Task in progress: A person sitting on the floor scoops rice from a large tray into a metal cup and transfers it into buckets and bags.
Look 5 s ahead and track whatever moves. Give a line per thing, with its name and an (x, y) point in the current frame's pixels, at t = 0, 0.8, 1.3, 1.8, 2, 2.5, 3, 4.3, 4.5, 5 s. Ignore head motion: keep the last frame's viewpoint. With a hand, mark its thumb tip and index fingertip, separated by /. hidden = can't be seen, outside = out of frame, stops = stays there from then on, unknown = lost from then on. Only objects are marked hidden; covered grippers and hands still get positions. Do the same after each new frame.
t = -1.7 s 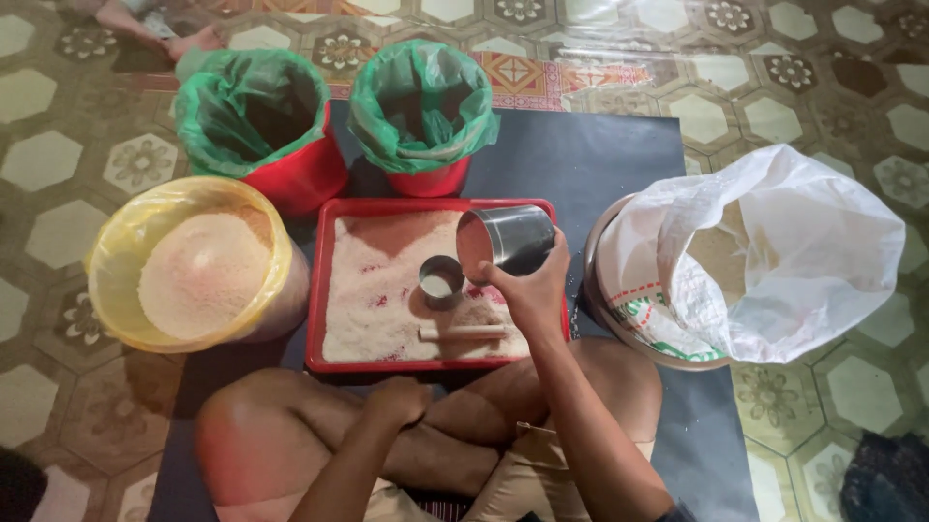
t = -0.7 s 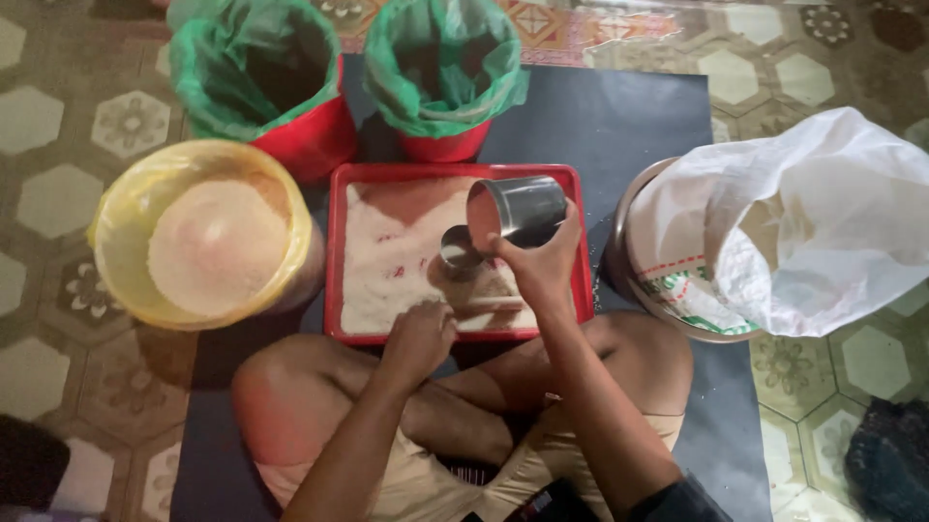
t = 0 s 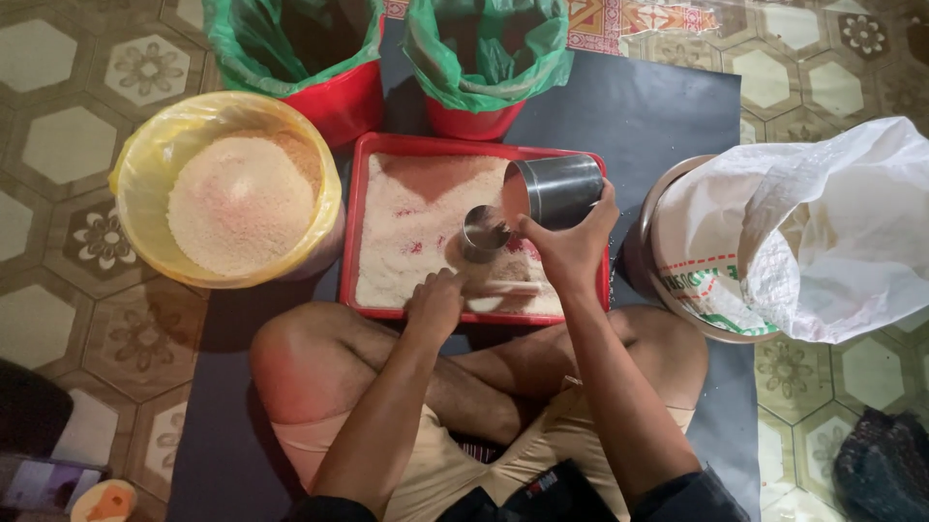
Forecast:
large steel cup: (553, 194) (557, 188) (555, 188) (555, 189) (555, 188) (553, 188) (548, 187) (525, 192) (523, 194) (602, 217)
right hand: (511, 223)/(600, 180) (512, 222)/(607, 176) (513, 224)/(605, 174) (514, 223)/(602, 170) (514, 226)/(604, 170) (514, 227)/(605, 169) (509, 230)/(596, 168) (500, 241)/(567, 169) (497, 238)/(558, 174) (560, 243)/(649, 215)

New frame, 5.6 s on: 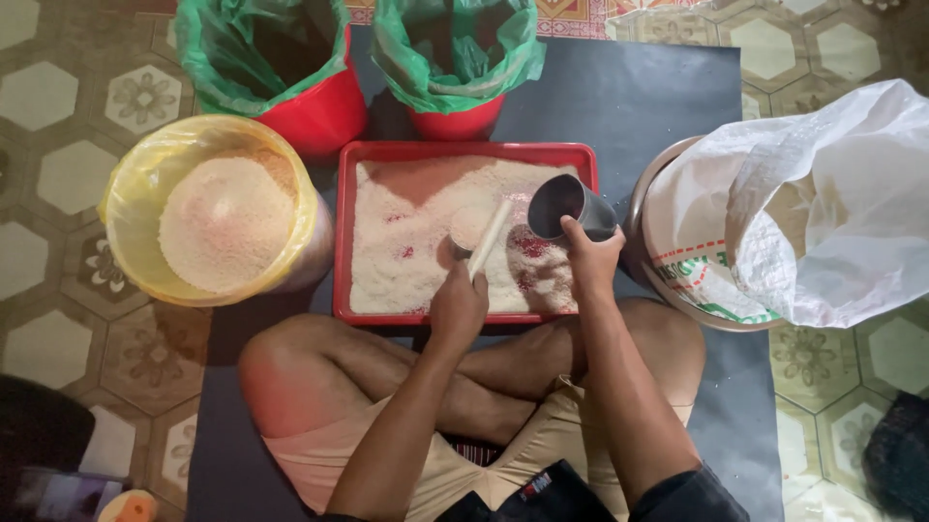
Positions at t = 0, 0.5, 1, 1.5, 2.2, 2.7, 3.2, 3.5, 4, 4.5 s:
large steel cup: (570, 210) (572, 209) (574, 206) (560, 217) (548, 229) stops
small steel cup: (470, 233) (470, 233) (470, 233) (479, 234) (368, 178) (231, 188) (223, 183) (217, 174) (204, 174) (188, 188)
short white pipe: (489, 239) (458, 216) (495, 259) (480, 298) stops
left hand: (485, 276)/(469, 270) (454, 253)/(445, 248) (474, 290)/(461, 273) (504, 266)/(451, 220) (409, 187)/(327, 137) (207, 154)/(148, 158) (174, 137)/(166, 151) (163, 129)/(164, 143) (137, 131)/(150, 147) (111, 172)/(135, 156)
right hand: (563, 215)/(611, 223) (563, 212)/(608, 222) (570, 209)/(608, 227) (570, 210)/(583, 229) (560, 233)/(563, 242) (503, 256)/(534, 225) (505, 254)/(532, 228) stops

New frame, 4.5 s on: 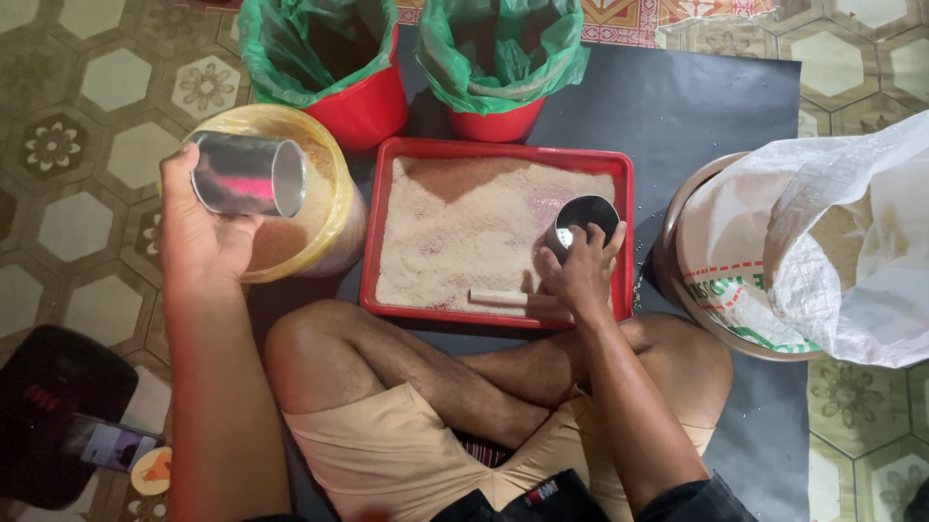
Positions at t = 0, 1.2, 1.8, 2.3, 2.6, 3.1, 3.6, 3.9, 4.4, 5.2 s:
small steel cup: (248, 174) (233, 177) (246, 156) (222, 192) (227, 212) (261, 207) (286, 162) (274, 152) (245, 171) (422, 232)
left hand: (184, 156)/(206, 144) (160, 159)/(190, 145) (176, 135)/(204, 126) (149, 174)/(184, 159) (155, 200)/(198, 179) (198, 177)/(224, 177) (225, 134)/(245, 138) (209, 124)/(229, 131) (177, 154)/(214, 145) (393, 218)/(408, 202)
right hand: (545, 251)/(572, 231) (544, 253)/(572, 230) (542, 252)/(573, 230) (542, 252)/(573, 230) (543, 252)/(573, 229) (541, 256)/(572, 229) (541, 256)/(571, 230) (543, 256)/(572, 230) (546, 254)/(576, 231) (573, 244)/(591, 238)

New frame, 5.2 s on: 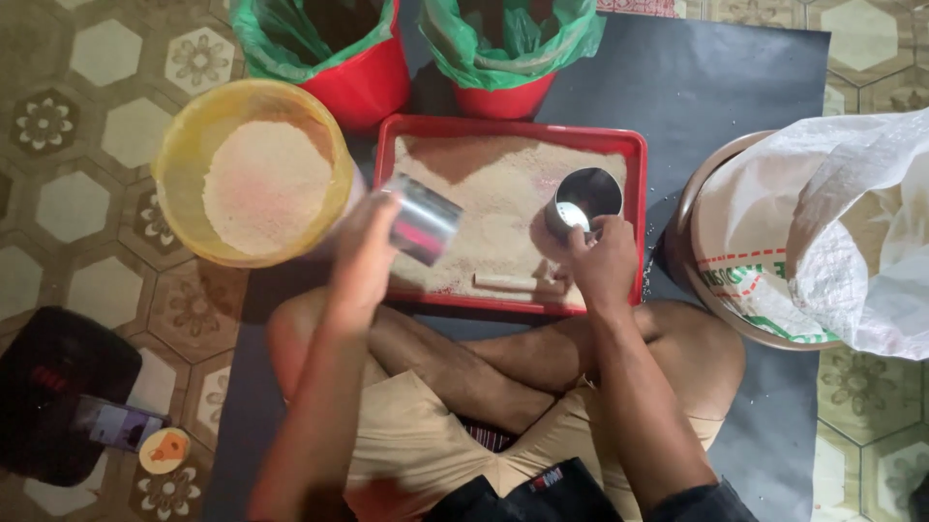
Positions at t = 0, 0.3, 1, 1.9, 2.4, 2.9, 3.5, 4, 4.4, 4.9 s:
small steel cup: (418, 219) (485, 239) (599, 234) (573, 247) (539, 221) (558, 214) (624, 141) (611, 235) (530, 251) (525, 236)
left hand: (389, 203)/(404, 186) (502, 231)/(458, 208) (493, 182)/(463, 175) (438, 231)/(409, 230) (507, 207)/(515, 215) (458, 246)/(449, 237) (461, 259)/(427, 247) (452, 257)/(418, 250) (477, 247)/(470, 253) (487, 231)/(509, 220)
right hand: (575, 230)/(594, 224) (555, 227)/(576, 217) (570, 250)/(634, 221) (542, 262)/(598, 244) (508, 231)/(547, 222) (566, 226)/(581, 228) (605, 178)/(639, 129) (582, 256)/(647, 221) (500, 274)/(558, 239) (529, 243)/(549, 245)

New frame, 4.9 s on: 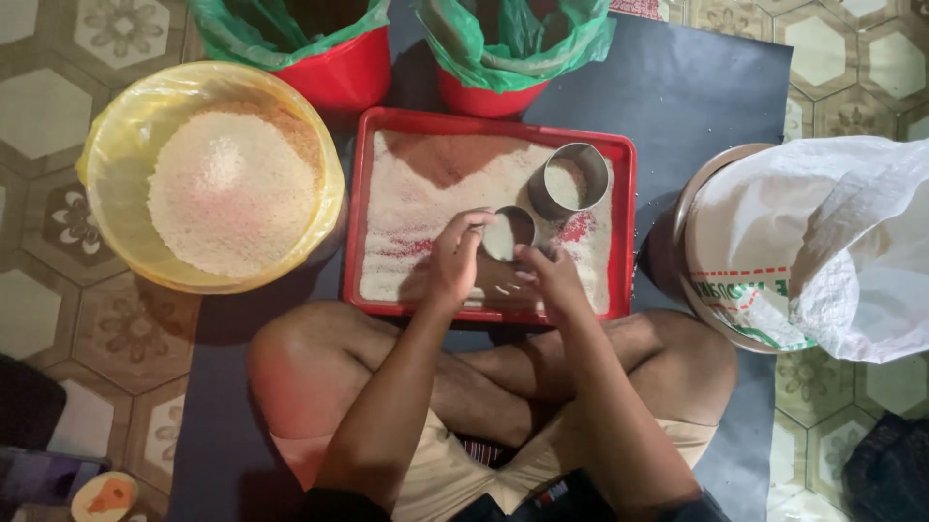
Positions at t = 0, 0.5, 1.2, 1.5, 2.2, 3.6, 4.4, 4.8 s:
small steel cup: (508, 235) (619, 170) (643, 190) (603, 244) (602, 246) (653, 171) (498, 230) (517, 272)
left hand: (478, 232)/(500, 220) (452, 202)/(418, 191) (510, 223)/(497, 196) (516, 167)/(514, 140) (463, 235)/(432, 216) (467, 249)/(476, 235) (511, 253)/(467, 211) (525, 303)/(521, 241)
right hand: (516, 244)/(530, 244) (590, 203)/(653, 161) (600, 215)/(683, 192) (585, 261)/(641, 240) (567, 264)/(637, 235) (615, 211)/(701, 161) (496, 288)/(542, 219) (573, 214)/(579, 219)

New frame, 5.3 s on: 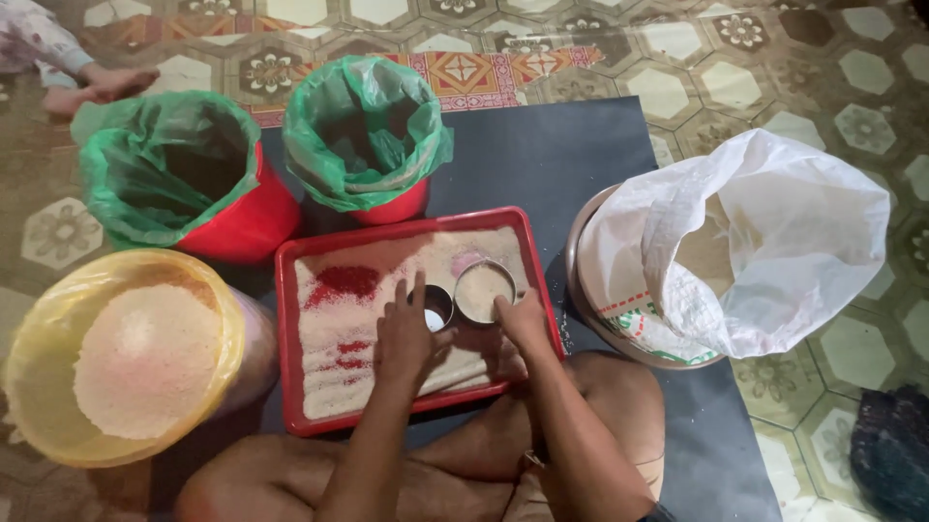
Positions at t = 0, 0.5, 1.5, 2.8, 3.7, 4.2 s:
large steel cup: (483, 294) (480, 292) (490, 284) (490, 267) stops
short white pipe: (459, 373) (459, 373) (428, 363) (366, 328) stops
left hand: (453, 337)/(419, 274) (448, 383)/(443, 355) (418, 396)/(409, 360) (372, 353)/(365, 331) stops
right hand: (489, 300)/(512, 295) (491, 301)/(494, 315) (501, 304)/(503, 309) (472, 305)/(531, 266) (462, 312)/(529, 266) (462, 315)/(531, 265)

